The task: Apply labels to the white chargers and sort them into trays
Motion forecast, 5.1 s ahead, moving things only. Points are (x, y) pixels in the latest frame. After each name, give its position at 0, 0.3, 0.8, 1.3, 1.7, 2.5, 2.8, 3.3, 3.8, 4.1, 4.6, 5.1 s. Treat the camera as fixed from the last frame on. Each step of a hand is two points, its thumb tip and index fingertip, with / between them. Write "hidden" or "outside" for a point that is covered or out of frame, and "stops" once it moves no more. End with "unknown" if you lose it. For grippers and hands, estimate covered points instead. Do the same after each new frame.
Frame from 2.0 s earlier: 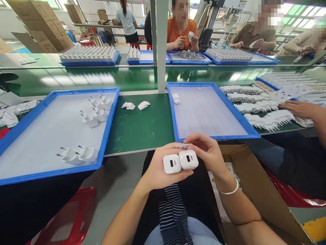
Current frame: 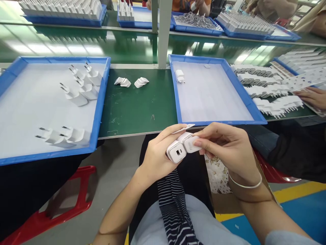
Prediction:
white USB charger: (176, 152) (176, 151) (175, 146) (175, 147) (170, 147) (170, 145) (170, 144) (172, 143) (174, 143) (174, 143) (171, 144) (169, 148)
white USB charger: (187, 141) (187, 140) (187, 139) (187, 140) (185, 142) (182, 136) (182, 134) (182, 132) (183, 132) (183, 133) (183, 136) (183, 140)
white square label: (192, 144) (191, 142) (189, 140) (188, 141) (185, 142) (182, 135) (183, 133) (183, 131) (184, 131) (184, 132) (184, 136) hidden
white square label: hidden hidden hidden hidden hidden (189, 142) (175, 145) (175, 143) (176, 144) (175, 144) (172, 144) (169, 148)
small bunch of white labels: (184, 128) (183, 128) (182, 128) (183, 129) (183, 131) (174, 126) (172, 126) (174, 125) (175, 125) (176, 125) (175, 125) hidden
left hand: (187, 150)/(190, 133) (186, 149)/(189, 133) (187, 147)/(188, 132) (187, 148)/(190, 134) (191, 154)/(191, 140) (184, 145)/(184, 130) (184, 144)/(182, 128) (182, 140)/(182, 128) (181, 139)/(183, 128) (181, 140)/(183, 128) (186, 144)/(187, 131) (186, 145)/(188, 135)
right hand: (192, 144)/(197, 144) (189, 144)/(195, 141) (189, 138)/(192, 139) (186, 140)/(192, 138) (194, 135)/(196, 130) (193, 139)/(198, 148) (180, 145)/(184, 152) (179, 142)/(184, 149) (178, 142)/(189, 150) (178, 142)/(196, 150) (177, 155)/(177, 139) (173, 151)/(163, 148)

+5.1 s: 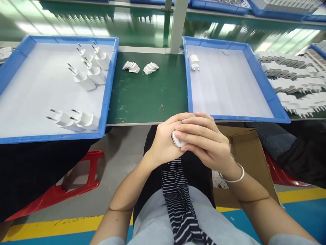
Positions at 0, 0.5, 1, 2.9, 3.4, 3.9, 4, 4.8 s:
white USB charger: (194, 62) (194, 62) (194, 62) (194, 62) (195, 59) (174, 131) (173, 133) (175, 143)
small bunch of white labels: hidden hidden hidden hidden hidden (179, 104) (183, 108) (182, 124)
left hand: (197, 138)/(200, 127) (201, 143)/(199, 129) (198, 142)/(200, 129) (125, 79)/(106, 77) (165, 140)/(170, 128) (201, 138)/(194, 102) (201, 142)/(198, 110) (189, 145)/(190, 135)
right hand: (183, 143)/(174, 139) (184, 150)/(178, 127) (187, 142)/(178, 133) (212, 94)/(211, 86) (190, 52)/(192, 55) (184, 139)/(181, 125) (192, 136)/(189, 125) (206, 122)/(209, 127)

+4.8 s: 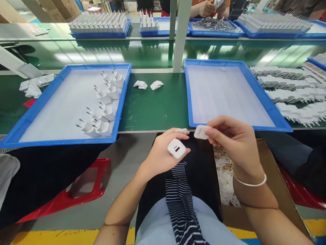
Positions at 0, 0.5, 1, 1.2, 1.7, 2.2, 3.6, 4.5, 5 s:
white USB charger: (176, 148) (176, 147) (172, 144) (176, 147) (178, 153) (177, 153) (179, 153) (150, 126) (94, 110)
white square label: (202, 132) (191, 145) (195, 138) (190, 140) (179, 153) (177, 154) (179, 153) (151, 125) hidden
small bunch of white labels: (182, 131) (184, 135) (178, 128) (183, 133) hidden hidden (191, 141) (152, 106) hidden
left hand: (189, 150)/(189, 141) (181, 153)/(187, 150) (183, 148)/(186, 137) (182, 152)/(189, 146) (182, 159)/(193, 158) (180, 158)/(195, 161) (182, 161)/(194, 159) (163, 138)/(161, 115) (109, 105)/(103, 105)
right hand: (201, 129)/(204, 133) (192, 143)/(194, 143) (196, 139)/(189, 134) (193, 144)/(185, 133) (182, 153)/(173, 149) (179, 153)/(171, 148) (196, 147)/(188, 130) (194, 148)/(201, 129) (207, 150)/(214, 138)

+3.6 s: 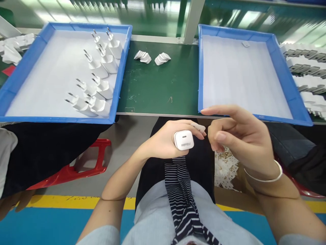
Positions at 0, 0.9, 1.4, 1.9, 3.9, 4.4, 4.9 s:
white USB charger: (183, 140) (154, 106) (84, 83) hidden hidden hidden hidden
white square label: (184, 140) (155, 105) hidden hidden hidden hidden hidden
small bunch of white labels: (199, 127) (158, 80) hidden hidden hidden hidden hidden
left hand: (187, 149)/(201, 147) (169, 121)/(169, 93) (103, 79)/(96, 78) (84, 60)/(99, 74) (162, 109)/(161, 96) (157, 96)/(155, 80) (154, 94)/(153, 77)
right hand: (209, 135)/(201, 114) (202, 136)/(222, 113) (215, 138)/(228, 126) (222, 147)/(221, 137) (175, 167)/(174, 156) (184, 152)/(183, 143) outside

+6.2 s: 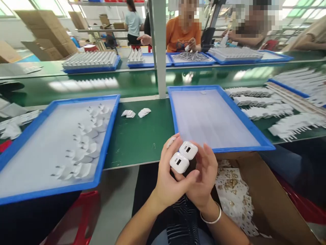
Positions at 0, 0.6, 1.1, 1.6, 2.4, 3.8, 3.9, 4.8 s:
white USB charger: (179, 163) (153, 168) (158, 173) (157, 176) (160, 179) (163, 178) (163, 178) (156, 175)
white USB charger: (188, 150) (167, 162) (170, 166) (170, 172) (172, 177) (176, 175) (176, 175) (171, 170)
white square label: hidden hidden (183, 145) (173, 170) (172, 177) (176, 175) (176, 175) (171, 170)
small bunch of white labels: (172, 142) (161, 149) hidden hidden hidden hidden hidden hidden
left hand: (199, 171)/(185, 141) (175, 177)/(172, 158) (174, 176)/(174, 160) (175, 184)/(175, 166) (175, 187)/(177, 173) (178, 186)/(180, 173) (178, 187)/(180, 173) (176, 182)/(174, 162)
right hand: (175, 171)/(204, 149) (187, 155)/(183, 147) (187, 143)/(185, 143) (175, 168)/(169, 166) (172, 177)/(165, 174) (174, 174)/(170, 171) (174, 174)/(170, 171) (178, 177)/(168, 161)

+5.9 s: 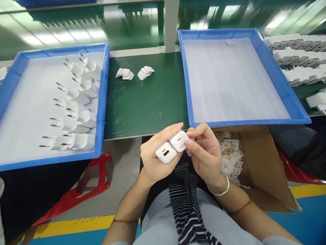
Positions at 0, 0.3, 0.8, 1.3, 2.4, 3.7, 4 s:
right hand: (185, 142)/(190, 141) (185, 143)/(193, 145) (199, 139)/(187, 136) (189, 147)/(189, 136) (187, 144)/(188, 137) (191, 141)/(190, 137) (200, 144)/(194, 137)

